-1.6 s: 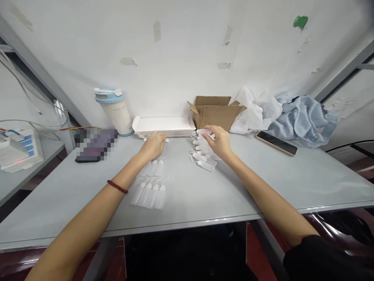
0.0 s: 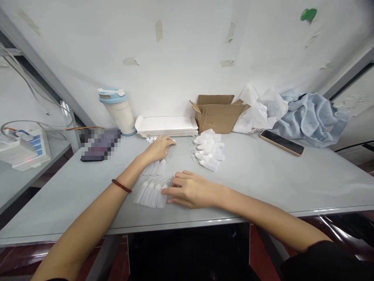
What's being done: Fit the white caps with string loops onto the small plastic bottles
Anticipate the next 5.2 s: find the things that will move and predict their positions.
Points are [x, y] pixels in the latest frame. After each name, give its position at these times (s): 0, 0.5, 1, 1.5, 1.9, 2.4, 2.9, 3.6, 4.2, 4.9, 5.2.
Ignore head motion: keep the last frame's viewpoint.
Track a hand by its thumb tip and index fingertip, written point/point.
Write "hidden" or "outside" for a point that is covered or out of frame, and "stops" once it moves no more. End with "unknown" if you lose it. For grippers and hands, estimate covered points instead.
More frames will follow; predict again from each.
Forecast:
small translucent plastic bottle: [162, 198] [162, 201] [173, 192] [188, 155] [189, 155] [189, 156] [188, 157] [188, 157] [190, 156] [189, 153] [190, 152]
small white cap: hidden hidden [170, 139] [174, 146] [180, 146] [183, 150] [184, 154] [182, 155] [184, 152] stops
left hand: [168, 145]/[176, 144] [169, 146]/[175, 141] [173, 142]/[171, 141] [177, 146]/[171, 145] [181, 148]/[182, 148] [185, 150]/[184, 153] [187, 155]/[186, 157] [187, 157]/[187, 161] [188, 155]/[188, 160] [185, 149]/[181, 157] [184, 153]/[185, 155]
right hand: [168, 203]/[164, 193] [167, 211]/[163, 200] [170, 202]/[177, 197] [188, 160]/[185, 160] [190, 157]/[195, 154] [193, 160]/[198, 157] [191, 162]/[197, 157] [191, 162]/[197, 157] [193, 160]/[198, 155] [185, 156]/[184, 152] [186, 155]/[184, 151]

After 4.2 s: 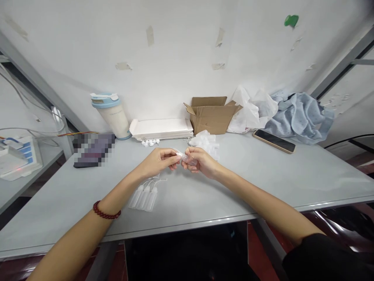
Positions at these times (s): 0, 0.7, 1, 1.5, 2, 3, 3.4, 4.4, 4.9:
small white cap: [178, 154] [176, 153] [176, 153] [177, 153] [177, 153] [178, 156] [178, 157] [180, 160] [181, 161]
left hand: [183, 157]/[183, 162] [180, 151]/[176, 160] [179, 155]/[180, 157] [179, 153]/[179, 159] [179, 150]/[178, 159] [181, 155]/[175, 168] [183, 159]/[177, 167] [184, 159]/[172, 173] [186, 165]/[180, 168]
right hand: [188, 162]/[193, 156] [180, 158]/[179, 154] [181, 157]/[179, 153] [181, 156]/[178, 156] [181, 154]/[179, 154] [182, 151]/[185, 161] [183, 148]/[194, 159] stops

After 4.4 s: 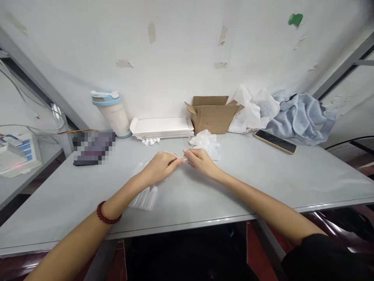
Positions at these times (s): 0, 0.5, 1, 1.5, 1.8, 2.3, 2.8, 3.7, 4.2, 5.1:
small translucent plastic bottle: [185, 159] [187, 160] [182, 153] [186, 153] [188, 151] [203, 136] stops
small translucent plastic bottle: [151, 199] [151, 199] [151, 199] [151, 199] [151, 199] [151, 199] [151, 199] [151, 199] [151, 199] [171, 188]
small white cap: [181, 159] [181, 161] [177, 151] [181, 154] [182, 152] [196, 137] [197, 137] hidden hidden hidden
left hand: [185, 159]/[172, 172] [186, 164]/[180, 168] [180, 149]/[175, 165] [182, 154]/[176, 168] [181, 152]/[178, 160] [151, 144]/[160, 140] [151, 144]/[162, 143] [153, 145]/[163, 143] [156, 145]/[166, 143] [165, 149]/[167, 146]
right hand: [184, 149]/[193, 161] [183, 149]/[194, 161] [184, 150]/[184, 157] [184, 147]/[193, 158] [187, 142]/[195, 154] [203, 135]/[204, 132] [203, 138]/[201, 135] [173, 173]/[170, 169] [154, 223]/[148, 201] [164, 207]/[171, 196]

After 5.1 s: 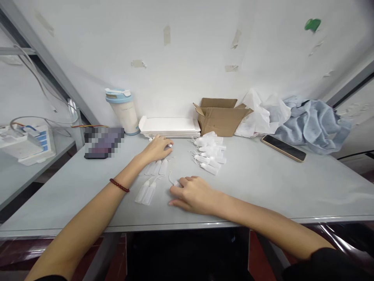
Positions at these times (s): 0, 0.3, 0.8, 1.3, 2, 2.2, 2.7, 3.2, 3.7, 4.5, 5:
small translucent plastic bottle: [176, 187] [181, 174] [188, 154] [189, 158] [185, 159] [185, 160] [186, 158] [186, 160] stops
small white cap: [170, 145] [170, 147] [173, 145] [182, 147] [182, 154] [182, 156] stops
left hand: [171, 148]/[173, 145] [171, 148]/[170, 148] [174, 141]/[175, 145] [183, 146]/[185, 147] [186, 154]/[185, 158] [185, 155]/[182, 161] [184, 156]/[187, 158] [185, 155]/[182, 161] [185, 156]/[186, 157] [185, 156]/[184, 155] [185, 158]/[185, 160]
right hand: [169, 206]/[175, 195] [181, 180]/[181, 178] [189, 159]/[191, 162] [186, 159]/[192, 161] [184, 162]/[189, 164] [184, 164]/[189, 165] [185, 162]/[190, 164] [183, 164]/[186, 160] [183, 159]/[182, 163] [183, 158]/[182, 162] [185, 155]/[187, 166]

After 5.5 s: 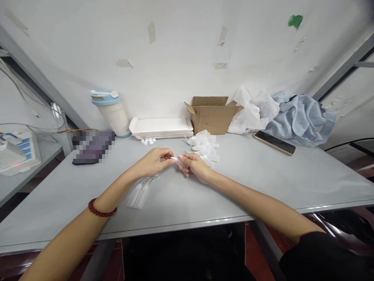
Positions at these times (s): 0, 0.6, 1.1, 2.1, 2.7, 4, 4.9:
small translucent plastic bottle: [181, 162] [180, 160] [182, 158] [182, 158] [182, 157] [196, 143] hidden
left hand: [178, 160]/[176, 163] [175, 153]/[169, 164] [178, 158]/[177, 161] [179, 158]/[175, 166] [180, 155]/[170, 169] [150, 146]/[157, 147] [156, 147]/[158, 146]
right hand: [176, 156]/[180, 165] [177, 155]/[179, 161] [180, 151]/[189, 160] [180, 151]/[187, 161] [182, 150]/[187, 163] [191, 149]/[190, 150] [158, 174]/[156, 172]

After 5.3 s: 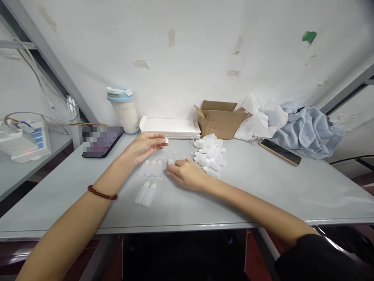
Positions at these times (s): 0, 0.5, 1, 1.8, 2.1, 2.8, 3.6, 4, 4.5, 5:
small translucent plastic bottle: [171, 163] [185, 157] [187, 159] [186, 160] [186, 161] [188, 161] [189, 164] [190, 161] stops
small white cap: [167, 140] [180, 149] [183, 151] [183, 153] [183, 152] [185, 153] [186, 156] [185, 157] [186, 159] [186, 160]
left hand: [167, 140]/[165, 137] [179, 147]/[177, 142] [185, 150]/[184, 145] [184, 153]/[186, 147] [186, 154]/[185, 154] [189, 155]/[188, 154] [189, 159]/[189, 157] [189, 158]/[186, 164] [191, 161]/[189, 164] [190, 158]/[183, 170]
right hand: [168, 172]/[170, 173] [189, 165]/[186, 168] [191, 165]/[190, 166] [189, 163]/[193, 163] [190, 161]/[194, 161] [189, 159]/[189, 158] [190, 157]/[187, 166] [188, 161]/[187, 160] [190, 159]/[189, 161] [189, 163]/[188, 160]

